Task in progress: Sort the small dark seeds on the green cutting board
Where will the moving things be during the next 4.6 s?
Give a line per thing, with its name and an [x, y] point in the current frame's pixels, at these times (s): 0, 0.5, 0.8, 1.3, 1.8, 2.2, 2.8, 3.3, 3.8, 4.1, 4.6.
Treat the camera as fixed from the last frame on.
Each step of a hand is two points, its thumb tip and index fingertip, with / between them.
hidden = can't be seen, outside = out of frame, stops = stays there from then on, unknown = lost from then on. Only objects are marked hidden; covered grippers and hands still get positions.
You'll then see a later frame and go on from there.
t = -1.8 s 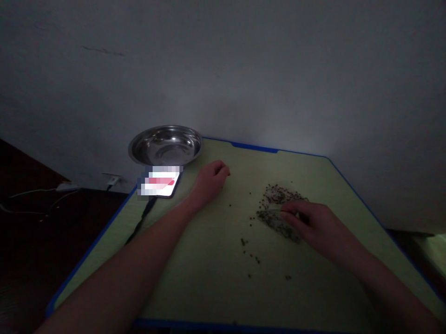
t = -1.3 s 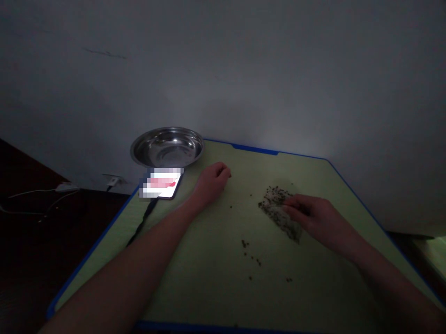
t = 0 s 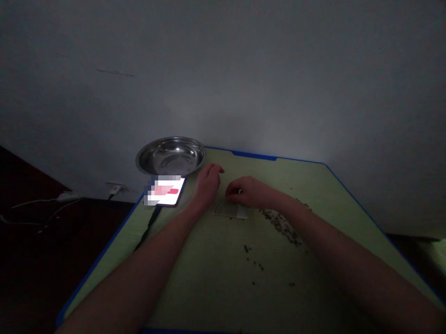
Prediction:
clear plastic protractor: [231, 208] [214, 236] [218, 238] [254, 210] [263, 239] [274, 236] [247, 233] [239, 261] [248, 254] [253, 250] [262, 243]
small cluster of dark seeds: [254, 261] [254, 261] [254, 261] [254, 261] [254, 261] [254, 261] [254, 261] [256, 266] [259, 268] [261, 270] [265, 273]
right hand: [229, 199]/[225, 201] [211, 227]/[211, 228] [212, 227]/[212, 231] [259, 201]/[261, 207] [264, 227]/[263, 233] [280, 224]/[278, 231] [245, 221]/[243, 227] [236, 247]/[233, 248] outside [253, 325]/[254, 325] [260, 231]/[261, 235]

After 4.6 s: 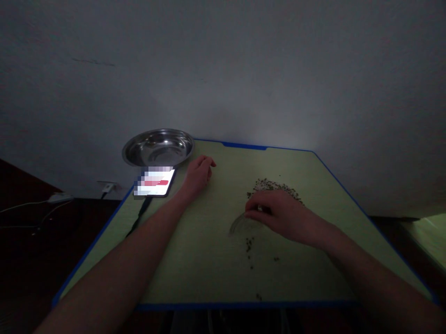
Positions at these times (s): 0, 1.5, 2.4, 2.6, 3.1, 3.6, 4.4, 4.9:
clear plastic protractor: [247, 225] [259, 284] [340, 260] [320, 274] [278, 282] [278, 283] [258, 268] [271, 249]
right hand: [246, 214]/[248, 218] [255, 266]/[253, 271] [342, 241]/[343, 253] [323, 252]/[323, 266] [288, 273]/[287, 286] [289, 278]/[286, 287] [261, 261]/[263, 268] [277, 250]/[276, 253]

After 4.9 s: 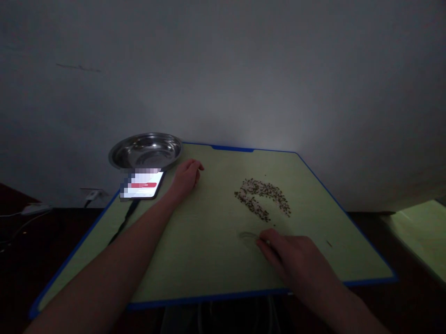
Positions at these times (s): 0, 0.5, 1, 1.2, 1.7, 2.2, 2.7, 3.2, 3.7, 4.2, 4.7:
clear plastic protractor: [255, 244] [244, 240] [266, 228] [281, 231] [290, 216] [282, 210] [303, 189] [295, 190] [294, 190] [295, 190] [294, 180]
right hand: [259, 243]/[260, 248] [254, 248]/[252, 256] [274, 233]/[273, 237] [285, 213]/[287, 223] [298, 201]/[292, 205] [287, 202]/[279, 206] [308, 183]/[304, 178] [296, 185]/[292, 179] [296, 184]/[291, 178] [295, 184]/[291, 179] [293, 177]/[290, 173]

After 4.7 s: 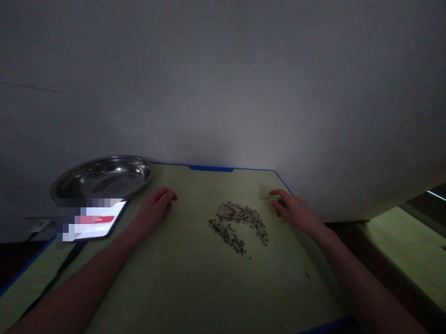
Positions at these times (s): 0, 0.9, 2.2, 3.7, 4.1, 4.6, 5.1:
clear plastic protractor: [273, 204] [260, 213] [260, 205] [280, 213] [285, 193] [276, 202] [277, 222]
small cluster of dark seeds: hidden hidden hidden hidden [277, 215] [277, 215] [277, 228]
right hand: [272, 201]/[269, 196] [260, 206]/[255, 201] [261, 197]/[257, 194] [282, 204]/[279, 201] [281, 187]/[280, 187] [273, 199]/[273, 194] [278, 211]/[281, 217]

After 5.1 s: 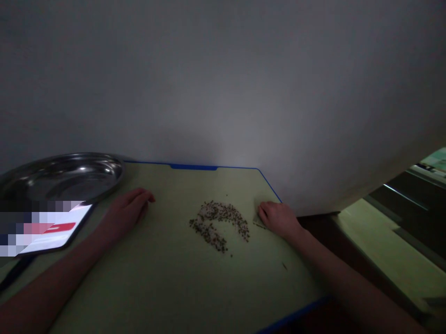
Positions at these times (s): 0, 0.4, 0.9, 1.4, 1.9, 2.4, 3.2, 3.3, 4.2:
clear plastic protractor: [259, 219] [259, 229] [257, 239] [250, 249] [244, 256] [247, 266] [246, 255] [245, 255] [258, 241]
small cluster of dark seeds: [259, 225] [257, 237] [255, 248] [249, 260] [239, 276] stops
right hand: [260, 208]/[263, 214] [260, 218]/[263, 225] [259, 226]/[263, 234] [256, 235]/[259, 244] [250, 241]/[254, 251] [248, 243]/[252, 255] [250, 239]/[255, 252] [250, 238]/[255, 251] [260, 225]/[265, 239]

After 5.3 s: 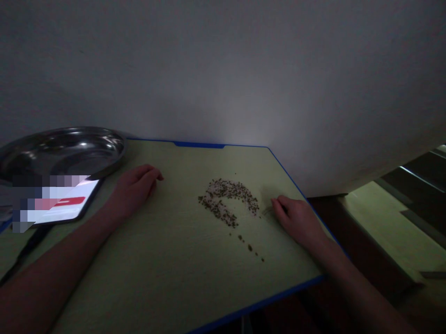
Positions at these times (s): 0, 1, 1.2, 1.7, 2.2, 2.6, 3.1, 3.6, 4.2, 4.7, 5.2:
clear plastic protractor: [270, 214] [245, 237] [241, 238] [230, 236] [272, 245] [243, 252] [220, 256] [243, 264] [216, 273] [194, 298] [188, 318]
small cluster of dark seeds: [250, 248] [250, 248] [245, 250] [237, 267] [237, 267] [237, 267] [222, 281] [206, 306] [206, 306] [199, 326] hidden
right hand: [273, 202]/[277, 215] [246, 218]/[252, 230] [242, 218]/[248, 230] [233, 216]/[238, 230] [277, 230]/[275, 228] [252, 234]/[247, 230] [227, 239]/[221, 235] [248, 243]/[242, 240] [223, 250]/[214, 242] [200, 275]/[185, 275] [197, 302]/[177, 304]

